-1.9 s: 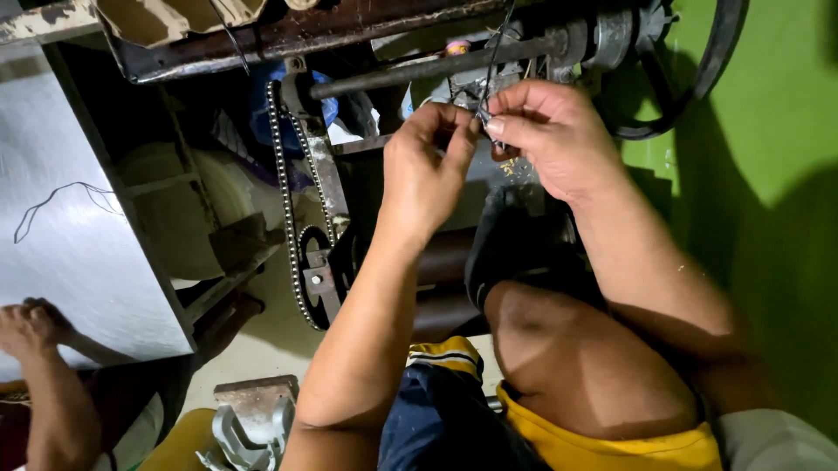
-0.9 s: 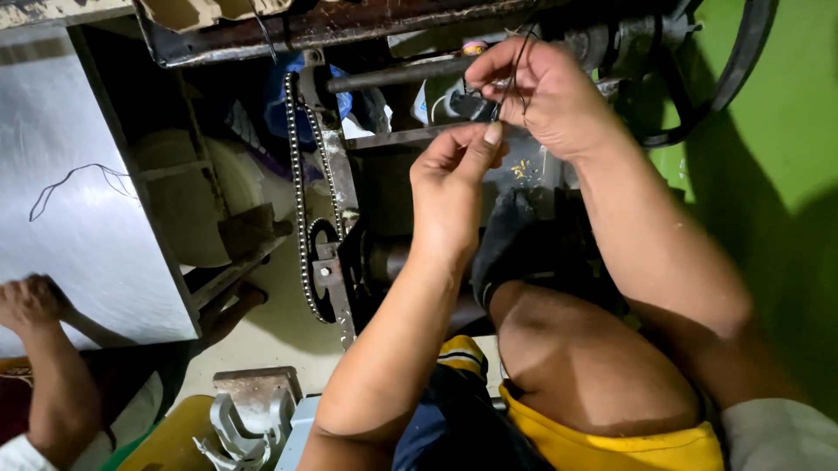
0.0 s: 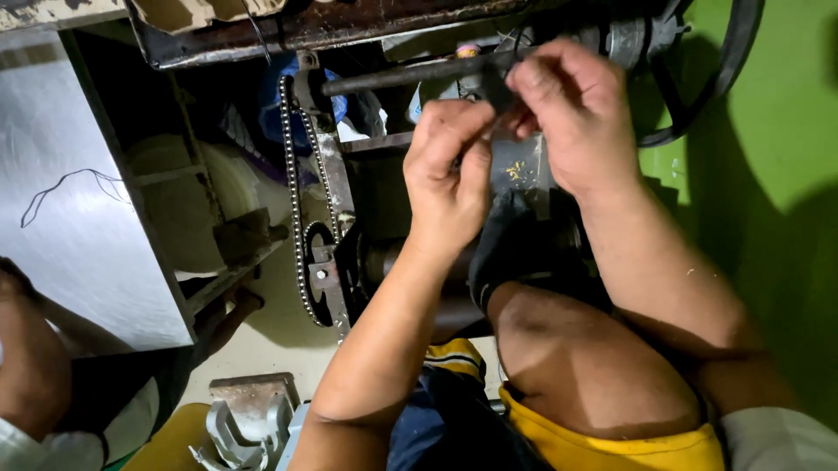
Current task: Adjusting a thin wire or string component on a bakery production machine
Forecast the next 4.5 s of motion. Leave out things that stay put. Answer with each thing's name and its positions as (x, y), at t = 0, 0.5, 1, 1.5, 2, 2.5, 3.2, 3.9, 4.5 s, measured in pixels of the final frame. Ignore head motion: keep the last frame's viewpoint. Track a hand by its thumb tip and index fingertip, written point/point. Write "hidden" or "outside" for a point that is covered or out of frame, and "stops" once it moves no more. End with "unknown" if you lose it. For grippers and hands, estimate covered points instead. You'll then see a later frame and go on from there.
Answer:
thin black wire: (509, 72) (510, 71) (502, 82) (489, 89) (476, 83) (509, 84) (481, 115) (531, 60) (523, 85)
strip of black electrical tape: (496, 94) (518, 136) (500, 131) (474, 120) (458, 112) (478, 114) (475, 72) (520, 106) (522, 125)
left hand: (483, 133)/(491, 110) (472, 145)/(500, 118) (485, 117)/(488, 125) (473, 132)/(476, 149) (466, 137)/(470, 124) (479, 141)/(481, 135) (476, 104)/(479, 83) (513, 126)/(512, 123) (516, 124)/(507, 128)
right hand: (518, 66)/(517, 82) (503, 112)/(534, 57) (505, 140)/(517, 120) (475, 125)/(472, 112) (453, 121)/(447, 102) (517, 105)/(496, 99) (523, 123)/(504, 57) (538, 120)/(513, 77) (527, 139)/(529, 115)

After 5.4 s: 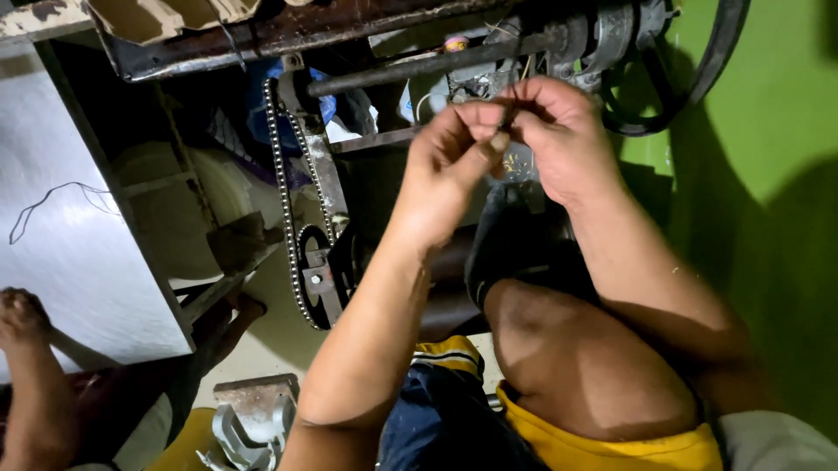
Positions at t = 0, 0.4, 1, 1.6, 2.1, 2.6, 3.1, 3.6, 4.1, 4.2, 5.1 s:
thin black wire: (512, 79) (508, 87) (497, 135) (521, 121) (534, 108) (506, 108) (507, 110) (506, 127) (498, 106) stops
strip of black electrical tape: (505, 115) (503, 115) (497, 115) (511, 109) (527, 102) (499, 74) (499, 73) (506, 99) (518, 122) (529, 134) (494, 130)
left hand: (503, 139)/(504, 119) (470, 128)/(497, 111) (479, 177)/(453, 111) (502, 166)/(510, 134) (503, 155)/(486, 142) (496, 138)/(505, 142) (499, 147)/(510, 147) (497, 143)/(508, 124) (496, 119)/(502, 134) (500, 125)/(500, 143) (479, 133)/(481, 146)
right hand: (501, 116)/(501, 106) (506, 110)/(523, 86) (518, 120)/(510, 117) (537, 112)/(516, 107) (542, 102)/(546, 106) (517, 60)/(529, 88) (526, 71)/(524, 72) (537, 110)/(528, 93) (566, 69)/(531, 120) (530, 94)/(528, 129) (496, 124)/(487, 114)

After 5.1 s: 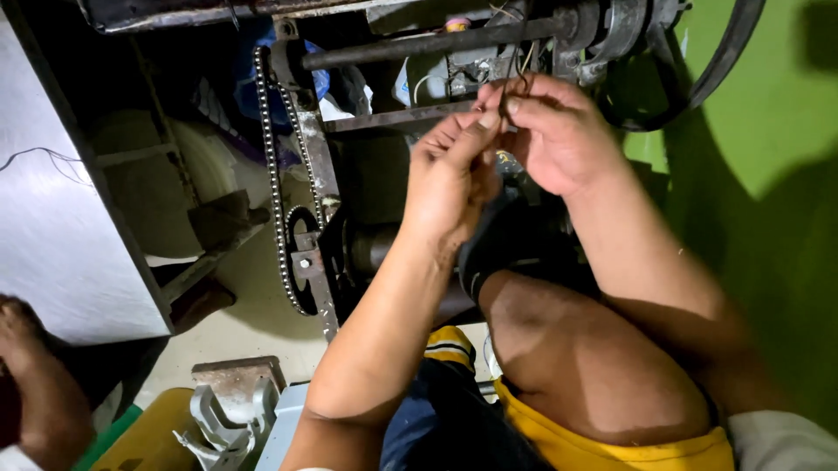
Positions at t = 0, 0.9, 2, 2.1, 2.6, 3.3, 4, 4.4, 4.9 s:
thin black wire: (507, 86) (500, 71) (499, 77) (499, 75) (496, 70) (510, 67) (510, 65) (505, 76) (492, 70)
strip of black electrical tape: (505, 115) (471, 91) (470, 85) (470, 84) (460, 84) (483, 91) (513, 109) (496, 108) (482, 106)
left hand: (492, 117)/(492, 131) (476, 114)/(479, 110) (479, 108)/(475, 120) (479, 107)/(474, 124) (469, 105)/(464, 125) (458, 90)/(474, 107) (494, 99)/(490, 105) (481, 103)/(483, 113) (471, 112)/(472, 129)
right hand: (506, 109)/(499, 97) (518, 97)/(529, 85) (498, 96)/(505, 98) (499, 101)/(501, 104) (490, 96)/(490, 96) (498, 93)/(499, 88) (509, 86)/(504, 74) (497, 114)/(500, 119) (487, 107)/(487, 104)

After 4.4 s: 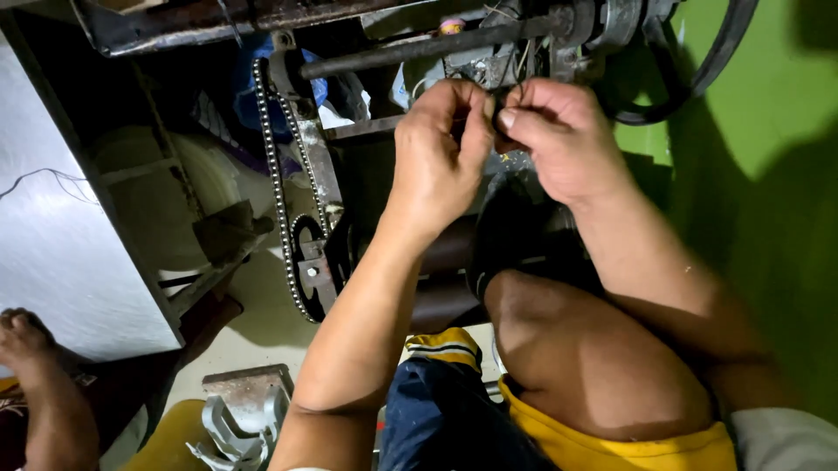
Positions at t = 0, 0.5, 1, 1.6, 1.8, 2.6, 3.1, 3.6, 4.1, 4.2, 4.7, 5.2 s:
thin black wire: (505, 79) (492, 73) (484, 70) (507, 57) (508, 53) (508, 71) (490, 72) (492, 66) (493, 60) (497, 70) (524, 64) (506, 84)
strip of black electrical tape: (498, 111) (484, 110) (466, 105) (485, 104) (497, 101) (489, 112) (477, 107) hidden hidden hidden hidden hidden
left hand: (483, 107)/(485, 117) (473, 116)/(474, 133) (477, 127)/(491, 119) (476, 134)/(473, 109) (477, 129)/(489, 101) (477, 117)/(481, 128) (470, 119)/(479, 131) (468, 151)/(476, 144) (491, 105)/(504, 119) (491, 112)/(505, 125) (484, 106)/(481, 111) (474, 109)/(474, 125)
right hand: (499, 117)/(501, 121) (488, 110)/(488, 107) (458, 115)/(451, 107) (538, 86)/(514, 81) (510, 92)/(498, 84) (493, 109)/(487, 105) (480, 104)/(496, 78) (463, 89)/(464, 90) (501, 84)/(496, 79) (500, 92)/(496, 95) (516, 103)/(503, 97) (495, 121)/(490, 105)

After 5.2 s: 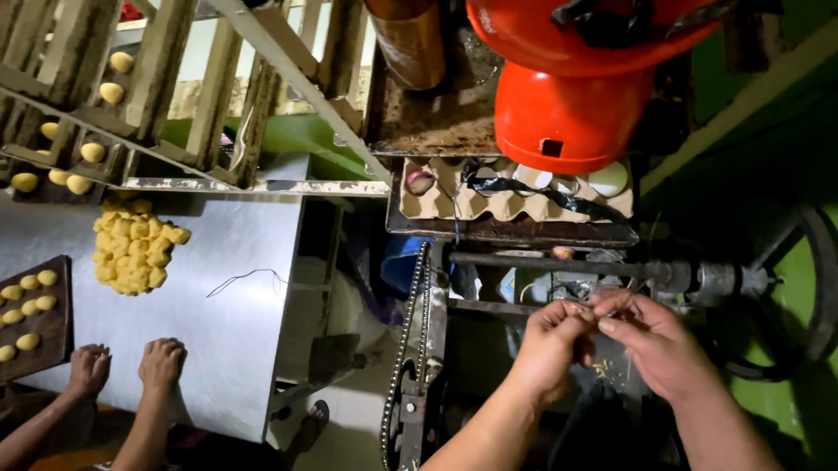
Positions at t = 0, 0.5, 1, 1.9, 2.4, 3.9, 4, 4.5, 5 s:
thin black wire: (618, 304) (619, 301) (610, 292) (630, 299) (626, 302) (627, 268) (628, 263) (642, 265) (659, 273)
left hand: (591, 314)/(590, 324) (603, 323)/(594, 333) (595, 327)/(591, 334) (591, 322)/(583, 329) (592, 320)/(592, 323) (616, 292)/(610, 289) (622, 288)/(620, 287) (672, 287)/(626, 272) (640, 266)/(645, 262)
right hand: (606, 328)/(603, 315) (606, 316)/(598, 317) (600, 320)/(585, 293) (605, 320)/(601, 322) (603, 319)/(608, 317) (630, 280)/(655, 238) (630, 280)/(643, 258) (627, 297)/(634, 303) (677, 293)/(677, 286)

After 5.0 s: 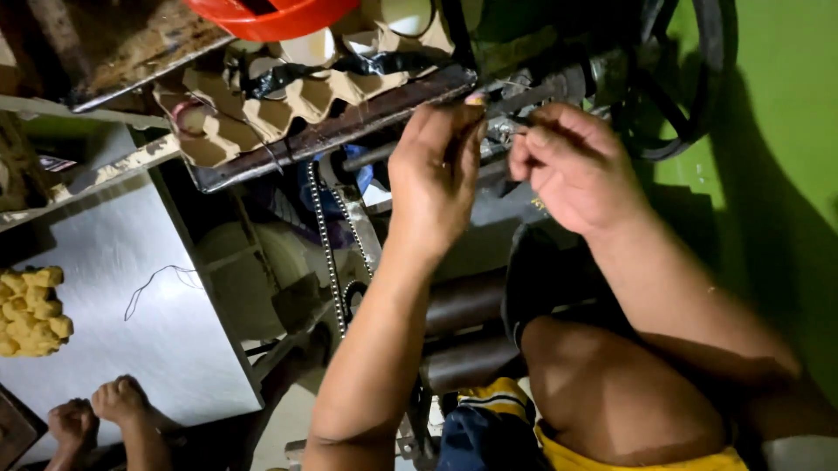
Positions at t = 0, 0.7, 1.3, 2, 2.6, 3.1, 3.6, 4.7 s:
thin black wire: (503, 120) (461, 140) (467, 145) (473, 137) (479, 146) (494, 134) (501, 135) (494, 140)
left hand: (474, 123)/(479, 115) (457, 168)/(456, 171) (454, 170)/(453, 163) (457, 177)/(461, 175) (473, 183)/(476, 189) (474, 182)/(458, 161) (493, 168)/(492, 164) (488, 175)/(486, 171)
right hand: (532, 134)/(530, 124) (473, 150)/(476, 144) (475, 166)/(473, 165) (484, 174)/(477, 167) (474, 180)/(475, 171) (496, 159)/(495, 153) (512, 160)/(506, 152) (504, 172)/(507, 164)

